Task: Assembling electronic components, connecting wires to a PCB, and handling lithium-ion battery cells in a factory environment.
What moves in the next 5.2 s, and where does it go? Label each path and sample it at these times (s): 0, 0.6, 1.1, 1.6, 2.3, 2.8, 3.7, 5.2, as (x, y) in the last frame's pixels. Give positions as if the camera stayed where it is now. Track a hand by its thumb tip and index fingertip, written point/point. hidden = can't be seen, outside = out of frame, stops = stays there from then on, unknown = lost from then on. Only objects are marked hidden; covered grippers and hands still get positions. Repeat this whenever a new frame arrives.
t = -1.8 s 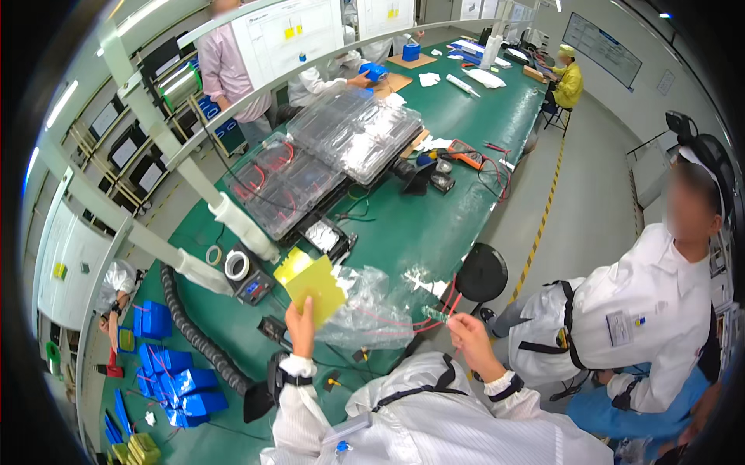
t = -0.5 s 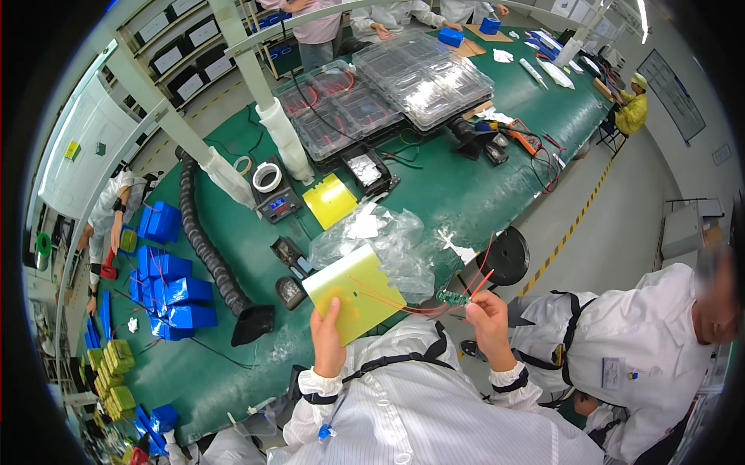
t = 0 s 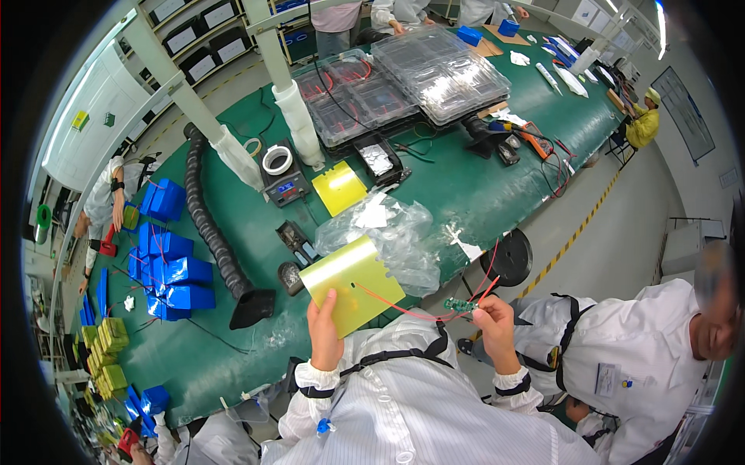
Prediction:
yellow notched insulation sheet: (352, 286) (354, 291) (371, 299) (379, 305) (370, 298) (369, 297) (367, 296) (385, 304)
green circuit board with red wires: (460, 306) (462, 299) (469, 290) (470, 288) (466, 291) (461, 291) (463, 292) (421, 294)
left hand: (330, 292)/(334, 281) (339, 297)/(344, 289) (360, 306)/(361, 298) (369, 310)/(370, 302) (357, 302)/(359, 295) unknown
right hand: (474, 311)/(475, 313) (476, 307)/(477, 309) (483, 301)/(483, 301) (483, 300)/(482, 301) (479, 301)/(479, 302) (475, 302)/(475, 303) (476, 302)/(476, 303) (437, 304)/(442, 304)

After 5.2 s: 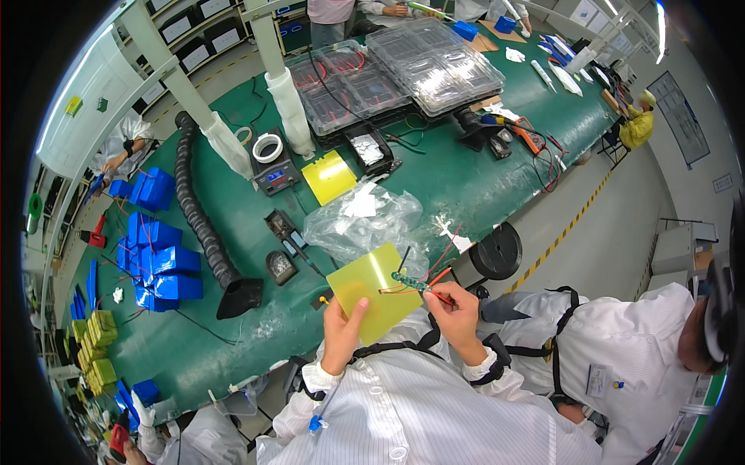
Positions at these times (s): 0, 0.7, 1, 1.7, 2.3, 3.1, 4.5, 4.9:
yellow notched insulation sheet: (374, 293) (373, 291) (371, 290) (369, 285) (378, 289) (359, 335) (322, 331) (302, 334)
green circuit board with red wires: (410, 282) (397, 288) (398, 285) (382, 292) (379, 306) (368, 349) (331, 340) (304, 340)
left hand: (364, 299)/(362, 287) (370, 305)/(363, 286) (368, 304)/(361, 286) (369, 306)/(361, 285) (375, 326)/(363, 296) (351, 332)/(360, 317) (358, 362)/(359, 353) (272, 349)/(282, 347)
right hand: (426, 294)/(431, 293) (414, 299)/(418, 297) (417, 297)/(421, 297) (398, 305)/(399, 296) (393, 312)/(393, 305) (385, 341)/(375, 333) (344, 331)/(338, 326) (320, 339)/(319, 334)

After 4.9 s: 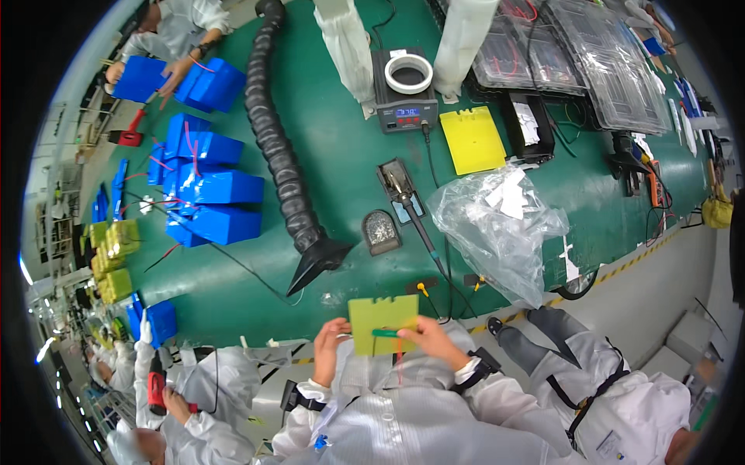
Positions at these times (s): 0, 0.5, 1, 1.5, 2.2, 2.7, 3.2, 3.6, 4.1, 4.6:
yellow notched insulation sheet: (383, 324) (380, 284) stops
green circuit board with red wires: (385, 334) (377, 293) stops
clear plastic bag: (498, 227) (498, 227) (498, 227) (498, 227) (504, 227) (530, 180) (548, 165) (519, 229) (517, 342) (517, 342)
small white strip: hidden hidden hidden hidden hidden hidden hidden (519, 224) (470, 358) (399, 347)
left hand: (337, 325)/(346, 320) (387, 375)/(392, 367) (396, 344)/(397, 340) (397, 307)/(396, 303) (402, 327)/(397, 322) (408, 324)/(408, 311) (372, 347)/(375, 339) (397, 355)/(401, 350) (401, 348)/(403, 344) (395, 340)/(398, 336)
right hand: (400, 330)/(398, 321) (398, 314)/(407, 287) (398, 312)/(396, 299) (413, 318)/(419, 310) (506, 253)/(516, 234) (530, 193)/(532, 184) (509, 166)/(510, 160) (513, 225)/(522, 224) (460, 361)/(472, 357) (403, 363)/(397, 359)

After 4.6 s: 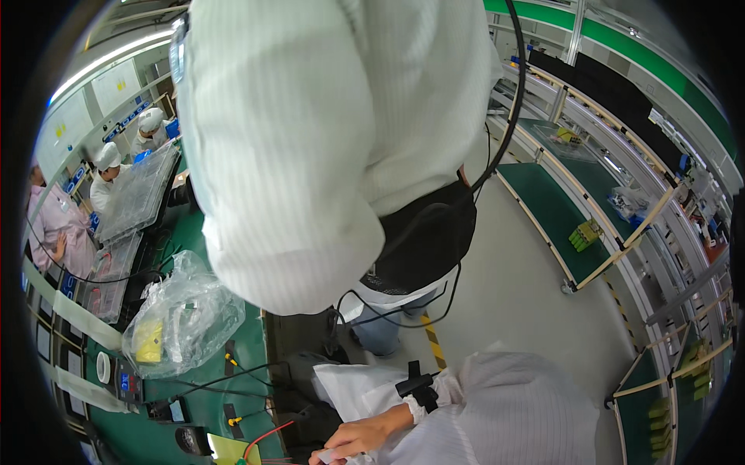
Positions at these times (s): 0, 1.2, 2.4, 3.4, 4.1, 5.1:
small white strip: (327, 456) (353, 464) (323, 462) hidden hidden hidden
left hand: (329, 456)/(326, 451) (352, 464)/(342, 458) outside/(311, 463) outside outside outside
right hand: (330, 458)/(344, 461) (351, 460)/outside (183, 310)/(175, 299) (202, 328)/(196, 320) (110, 280)/(110, 279) (128, 309)/(125, 310)

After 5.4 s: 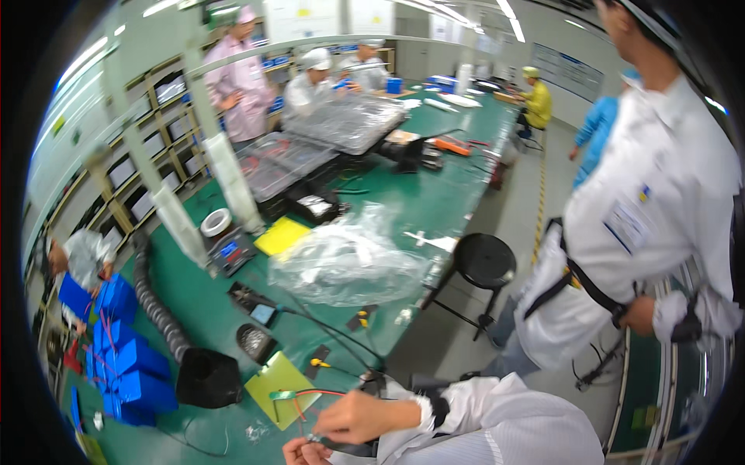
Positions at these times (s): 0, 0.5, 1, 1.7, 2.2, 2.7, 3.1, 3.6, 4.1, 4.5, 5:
small gray adhesive pad: (314, 438) (347, 453) (379, 464) (338, 443) (330, 444) (333, 457) (339, 449) (349, 447) (361, 437) hidden hidden
left hand: (308, 445)/(304, 436) (367, 464)/(361, 457) outside/(370, 458) (340, 449)/(328, 435) (332, 449)/(320, 436) (331, 460)/(321, 449) (348, 455)/(329, 441) (357, 451)/(340, 441) (374, 441)/(352, 428) (378, 438)/(356, 427) (371, 447)/(351, 436)
right hand: (329, 435)/(322, 432) outside outside/(376, 463) (343, 445)/(335, 442) (337, 447)/(328, 443) (341, 458)/(329, 455) (350, 453)/(339, 448) (350, 441)/(333, 430) (366, 435)/(358, 431) (368, 434)/(360, 430) (362, 443)/(354, 439)

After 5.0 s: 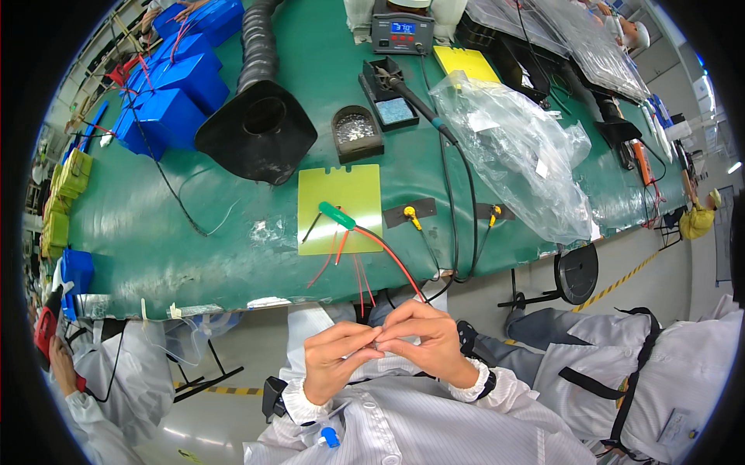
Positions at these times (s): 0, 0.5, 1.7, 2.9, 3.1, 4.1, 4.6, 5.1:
small gray adhesive pad: hidden hidden (336, 357) (335, 345) (331, 343) (263, 366) (235, 368) (316, 320)
left hand: (381, 354)/(377, 327) (354, 353)/(349, 326) (342, 367)/(335, 343) (343, 354)/(335, 333) (338, 355)/(328, 335) (254, 366)/(251, 356) (238, 371)/(233, 360) (302, 313)/(302, 311)
right hand: (380, 346)/(378, 336) (350, 345)/(349, 336) (337, 361)/(334, 351) (341, 350)/(339, 342) (345, 340)/(345, 334) (199, 338)/(197, 336) (238, 368)/(222, 352) (331, 320)/(321, 314)

